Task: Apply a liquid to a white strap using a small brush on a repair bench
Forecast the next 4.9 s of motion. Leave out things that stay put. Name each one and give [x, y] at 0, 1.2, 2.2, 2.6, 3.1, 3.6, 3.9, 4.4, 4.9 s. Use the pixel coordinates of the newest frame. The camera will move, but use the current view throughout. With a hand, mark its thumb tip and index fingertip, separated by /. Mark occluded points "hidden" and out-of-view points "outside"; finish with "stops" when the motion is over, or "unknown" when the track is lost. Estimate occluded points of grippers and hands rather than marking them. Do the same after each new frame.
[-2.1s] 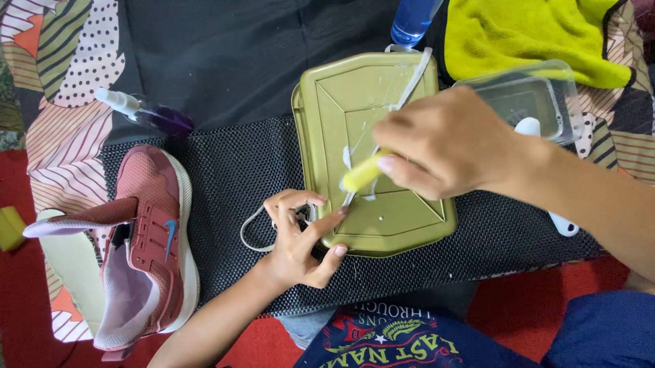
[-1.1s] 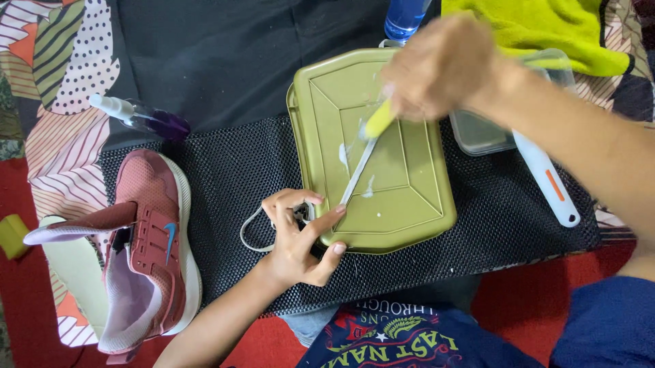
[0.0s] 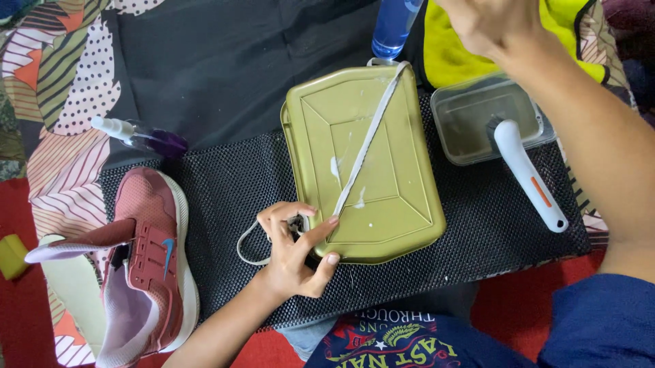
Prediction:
small yellow-handled brush: hidden outside [347, 196] [382, 130] [375, 143] [442, 140] [446, 148] [448, 153] [418, 156]
white shoelace strap: [346, 192] [348, 190] [335, 218] [345, 197] stops
right hand: [411, 21]/[432, 16] outside/[471, 22] [338, 160]/[372, 159] [377, 85]/[414, 90] [373, 105]/[410, 109] [451, 120]/[489, 142] [449, 148]/[478, 145] [451, 149]/[486, 144] [420, 152]/[460, 148]

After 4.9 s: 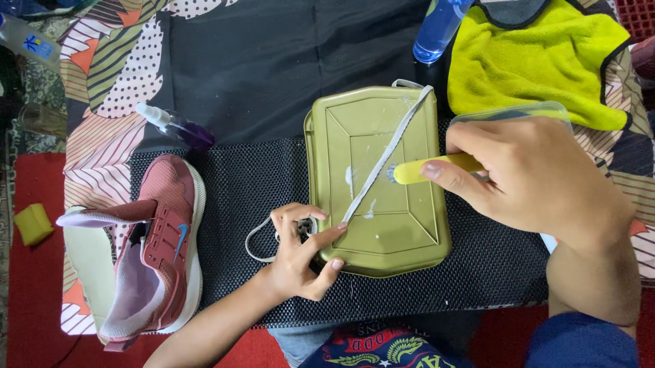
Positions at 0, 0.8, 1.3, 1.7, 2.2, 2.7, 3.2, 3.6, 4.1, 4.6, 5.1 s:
small yellow-handled brush: [428, 170] [588, 73] [558, 184] [575, 186] [621, 169] [636, 164] [438, 181] [363, 181] [381, 162] [389, 156] [412, 145]
white brush with orange stripe: [548, 242] [548, 242] [539, 196] [555, 190] [589, 172] [593, 181] [593, 183] [593, 191] stops
right hand: [430, 166]/[469, 167] [554, 108]/[587, 82] [518, 211]/[577, 183] [547, 208]/[585, 185] [585, 189]/[627, 182] [585, 188]/[632, 166] [463, 160]/[467, 157] [365, 157]/[399, 163] [387, 140]/[408, 147] [398, 133]/[414, 136] [426, 115]/[455, 135]

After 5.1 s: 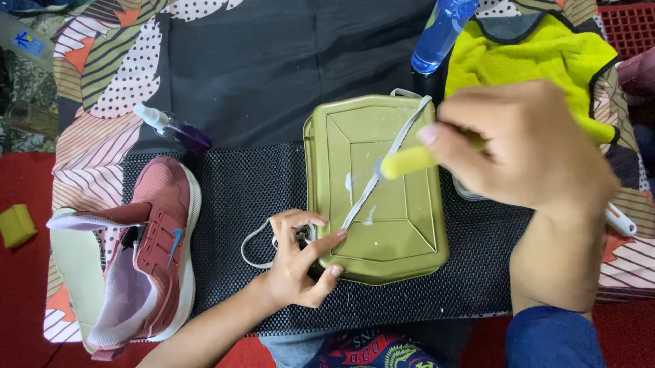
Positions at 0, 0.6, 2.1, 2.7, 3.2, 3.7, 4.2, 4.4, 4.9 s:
small yellow-handled brush: [417, 159] [411, 140] [398, 153] [392, 166] [371, 193] [403, 202] [403, 198] stops
right hand: [431, 130]/[459, 150] [427, 82]/[453, 107] [401, 112]/[433, 125] [396, 122]/[425, 132] [379, 144]/[404, 161] [411, 149]/[420, 160] [414, 144]/[425, 156] stops

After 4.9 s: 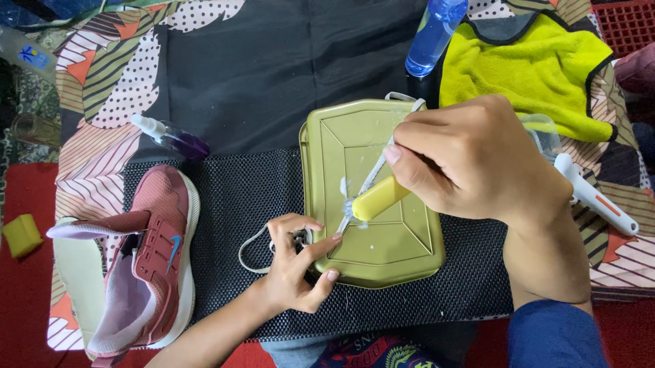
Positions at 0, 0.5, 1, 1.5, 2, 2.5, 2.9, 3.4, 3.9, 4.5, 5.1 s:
small yellow-handled brush: [384, 196] [381, 193] [356, 209] [356, 214] [376, 172] [389, 161] [392, 153] [390, 162] [385, 171] [404, 135] [393, 151]
right hand: [391, 145]/[409, 160] [390, 145]/[409, 163] [359, 174]/[384, 181] [361, 172]/[382, 184] [392, 120]/[411, 135] [399, 112]/[431, 134] [397, 110]/[425, 123] [395, 120]/[426, 134] [391, 127]/[422, 146] [410, 93]/[435, 101] [396, 108]/[429, 119]

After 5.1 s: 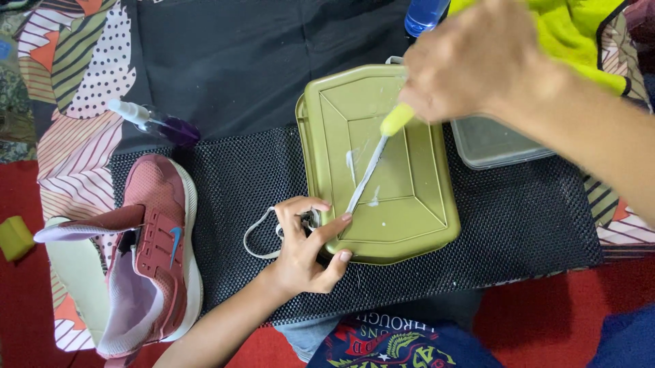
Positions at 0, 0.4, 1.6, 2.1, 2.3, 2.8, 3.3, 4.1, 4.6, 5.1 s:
small yellow-handled brush: [400, 117] [391, 134] [402, 108] [398, 131] [386, 146] [391, 133] [396, 126] [384, 159] [381, 164] [371, 182]
white shoelace strap: [357, 194] [357, 196] [358, 195] [359, 194] [357, 196] [358, 196] [358, 195] [357, 202] [357, 197] [353, 207]
right hand: [403, 67]/[439, 77] [394, 88]/[427, 101] [412, 57]/[443, 72] [400, 83]/[434, 94] [391, 92]/[432, 112] [398, 80]/[436, 95] [406, 70]/[448, 93] [392, 120]/[418, 121] [383, 121]/[410, 128] [367, 141]/[400, 145]

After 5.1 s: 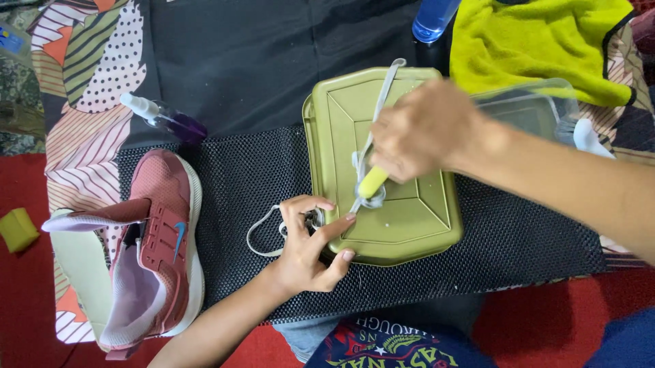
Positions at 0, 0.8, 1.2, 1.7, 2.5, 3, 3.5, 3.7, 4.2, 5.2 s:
small yellow-handled brush: [375, 181] [412, 108] [363, 202] [362, 196] [408, 116] [389, 156] [366, 197] [412, 118] [389, 149] [375, 174]
white shoelace strap: [356, 205] [361, 195] [316, 220] [315, 220] [362, 195] [362, 198] [315, 221] [363, 197] [361, 198] [359, 204]
right hand: [372, 141]/[404, 146] [429, 61]/[454, 79] [366, 159]/[394, 165] [367, 149]/[400, 159] [419, 71]/[451, 89] [394, 114]/[428, 131] [367, 154]/[401, 164] [423, 70]/[460, 92] [396, 105]/[425, 114] [378, 135]/[407, 142]

